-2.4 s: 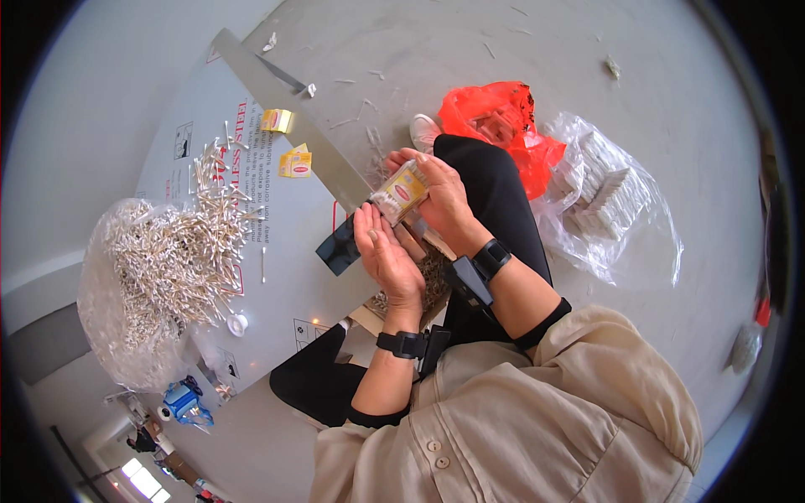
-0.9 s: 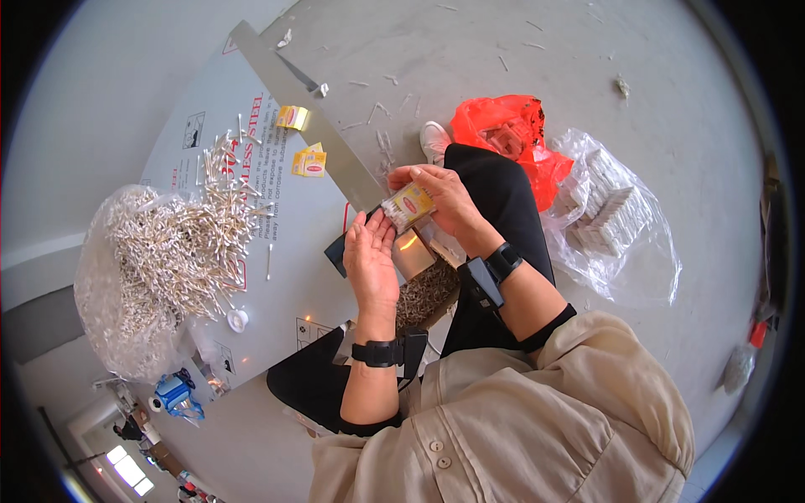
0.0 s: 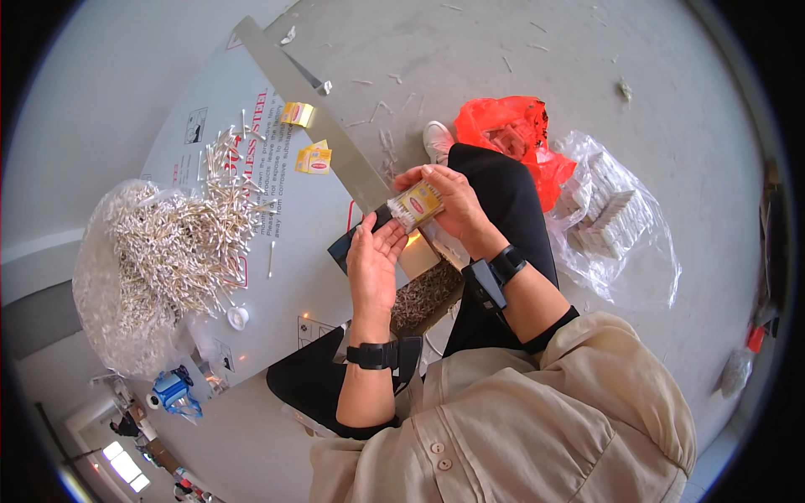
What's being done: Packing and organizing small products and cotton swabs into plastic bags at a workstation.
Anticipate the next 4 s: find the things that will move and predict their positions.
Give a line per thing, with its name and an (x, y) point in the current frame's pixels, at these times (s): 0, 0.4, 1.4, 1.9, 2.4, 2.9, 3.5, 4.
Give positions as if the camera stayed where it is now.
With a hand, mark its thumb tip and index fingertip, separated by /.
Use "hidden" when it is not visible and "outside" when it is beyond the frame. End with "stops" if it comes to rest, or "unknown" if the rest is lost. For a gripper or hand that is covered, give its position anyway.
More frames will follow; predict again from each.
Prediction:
small clear bag of cotton swabs with yellow label: (415, 205) (415, 203) (408, 268) (352, 275) (360, 272) stops
left hand: (357, 225)/(372, 212) (350, 222)/(369, 209) (399, 293)/(394, 262) (360, 274)/(344, 263) (346, 272)/(350, 262) (348, 270)/(352, 265) (357, 261)/(357, 260) (364, 261)/(364, 261)
right hand: (427, 166)/(409, 174) (426, 167)/(411, 177) (396, 229)/(387, 233) (366, 268)/(359, 254) (358, 263)/(362, 258) (363, 263)/(367, 260) (372, 264)/(369, 258) (371, 263)/(368, 262)

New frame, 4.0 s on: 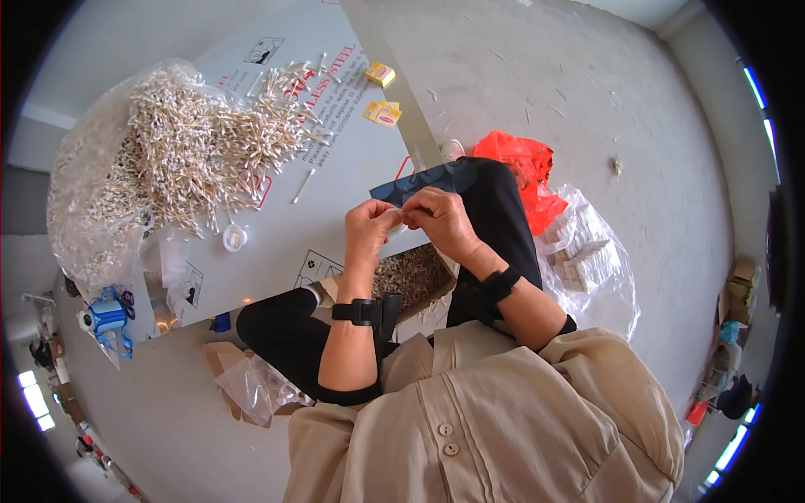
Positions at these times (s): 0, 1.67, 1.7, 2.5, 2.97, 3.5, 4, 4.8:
small clear bag of cotton swabs with yellow label: (398, 224) (390, 229) (390, 229) (398, 223) (394, 225) (386, 225) (388, 241) (389, 246)
left hand: (401, 212)/(398, 214) (396, 233)/(394, 212) (396, 232)/(394, 211) (389, 234)/(386, 223) (387, 233)/(379, 232) (377, 224)/(375, 223) (377, 229)/(375, 231) (373, 229)/(368, 228)
right hand: (409, 213)/(407, 212) (384, 221)/(390, 219) (385, 221)/(390, 218) (408, 226)/(402, 216) (406, 226)/(412, 221) (392, 224)/(390, 210) (390, 234)/(394, 228) (389, 231)/(398, 225)

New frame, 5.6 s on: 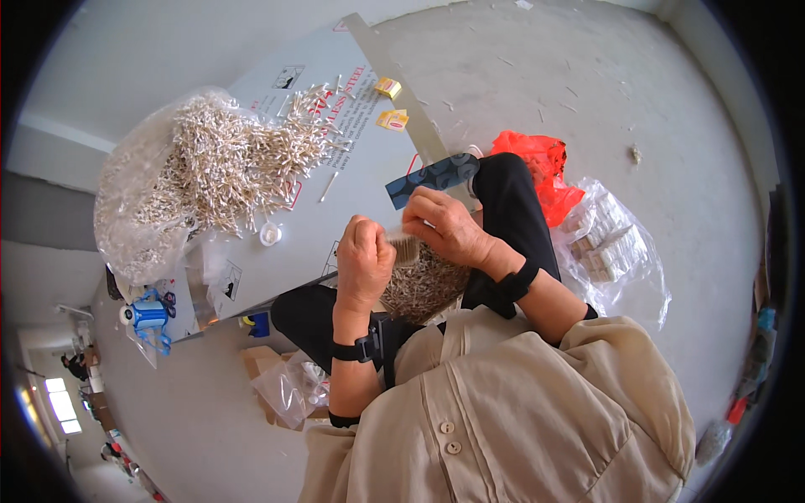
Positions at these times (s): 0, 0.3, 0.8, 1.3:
right hand: (406, 228)/(413, 222) (404, 244)/(408, 236) (422, 233)/(426, 227) (417, 229)/(420, 224)

